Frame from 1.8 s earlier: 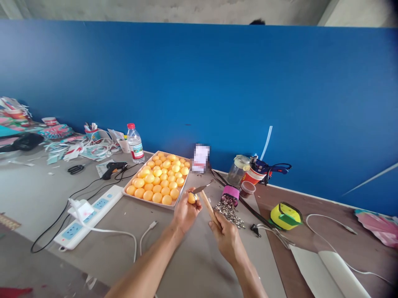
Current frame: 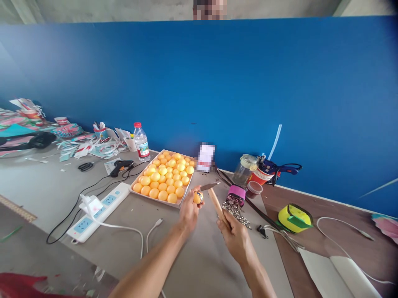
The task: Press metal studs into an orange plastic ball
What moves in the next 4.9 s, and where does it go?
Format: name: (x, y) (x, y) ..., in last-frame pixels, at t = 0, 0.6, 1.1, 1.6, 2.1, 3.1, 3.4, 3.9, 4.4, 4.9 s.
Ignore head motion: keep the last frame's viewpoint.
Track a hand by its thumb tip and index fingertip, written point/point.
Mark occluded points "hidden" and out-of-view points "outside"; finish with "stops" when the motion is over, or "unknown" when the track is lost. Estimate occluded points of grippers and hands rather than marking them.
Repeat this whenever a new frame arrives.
wooden-handled hammer: (223, 217) (223, 216) (219, 218) (219, 220) (221, 219) (221, 217) (223, 216) (221, 218) (227, 225) (217, 231)
right hand: (218, 221)/(219, 224) (218, 221)/(219, 225) (216, 223)/(218, 226) (216, 224)/(216, 226) (217, 222)/(217, 225) (217, 222)/(216, 221) (219, 219)/(220, 223) (218, 221)/(219, 225) (220, 218)/(223, 224) (209, 221)/(207, 217)

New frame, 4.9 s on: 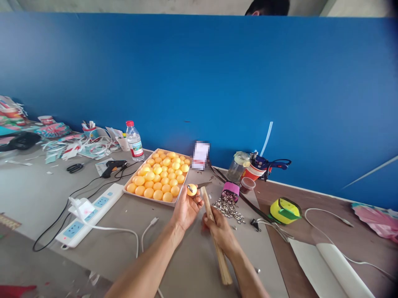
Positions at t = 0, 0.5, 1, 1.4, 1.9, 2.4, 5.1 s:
orange plastic ball: (192, 190) (198, 192) (200, 194) (200, 193) (202, 196) stops
wooden-handled hammer: (213, 227) (202, 230) stops
left hand: (186, 185)/(195, 187) (194, 187)/(201, 190) (196, 188)/(204, 192) (197, 188)/(204, 192) (200, 190)/(205, 195) (201, 191)/(205, 197) (203, 192)/(208, 195)
right hand: (205, 218)/(203, 214) (239, 210)/(234, 207) (238, 209)/(235, 207) (258, 217)/(261, 206) (226, 236)/(244, 226) (219, 208)/(237, 200) (244, 194)/(244, 187)

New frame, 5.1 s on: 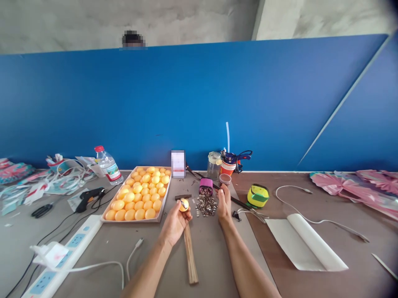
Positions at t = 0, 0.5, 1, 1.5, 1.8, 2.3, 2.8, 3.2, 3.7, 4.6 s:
orange plastic ball: (183, 204) (192, 205) (195, 200) (198, 202) (196, 201) (197, 198) stops
left hand: (181, 201)/(187, 202) (189, 197)/(194, 202) (194, 197)/(197, 196) (197, 201)/(199, 197) (197, 202)/(196, 196) stops
right hand: (221, 191)/(222, 185) (223, 196)/(218, 193) (214, 204)/(208, 201) (209, 204)/(206, 204) (207, 206)/(205, 204) (210, 198)/(207, 200) (208, 200)/(204, 198) (208, 199)/(204, 198) (200, 200)/(201, 200) (199, 200)/(199, 201)

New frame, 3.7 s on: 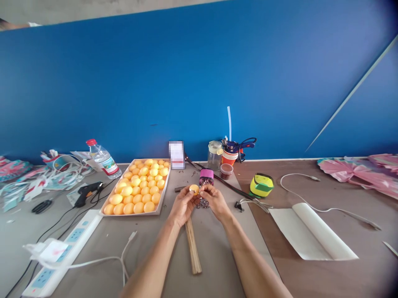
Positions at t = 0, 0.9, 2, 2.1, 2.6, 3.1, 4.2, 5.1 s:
right hand: (199, 192)/(200, 192) (198, 192)/(199, 193) (199, 193)/(202, 194) (199, 192)/(202, 193) (215, 193)/(214, 192) (212, 192)/(211, 194) (209, 191)/(205, 190) (206, 186)/(207, 189)

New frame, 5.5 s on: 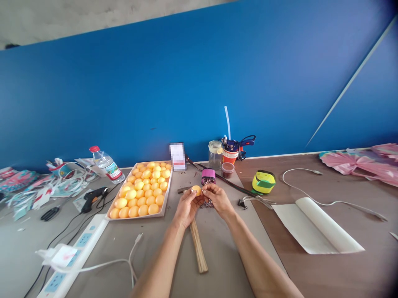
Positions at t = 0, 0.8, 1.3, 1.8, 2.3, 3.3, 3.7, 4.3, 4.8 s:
long black strap: (234, 186) (234, 186) (234, 186) (234, 186) (234, 186) (221, 184) (220, 182) (226, 182) (226, 182)
right hand: (203, 190)/(204, 190) (202, 194)/(201, 194) (202, 194)/(202, 194) (204, 190)/(205, 191) (211, 196)/(209, 194) (216, 194)/(219, 189) (220, 190)/(220, 185) (217, 194)/(215, 194) (214, 197)/(213, 200)

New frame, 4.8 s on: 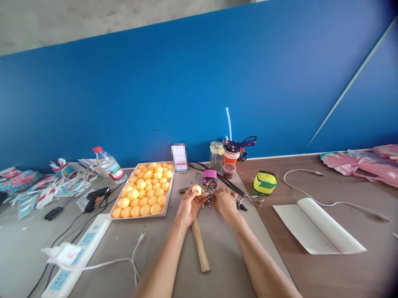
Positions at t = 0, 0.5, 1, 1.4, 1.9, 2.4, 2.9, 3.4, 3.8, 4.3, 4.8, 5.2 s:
right hand: (216, 197)/(214, 200) (214, 193)/(211, 195) (208, 189)/(209, 194) (212, 189)/(214, 194) (212, 189)/(213, 191) (214, 197)/(211, 199) (215, 192)/(212, 193) (209, 189)/(210, 192) (204, 193)/(205, 193) stops

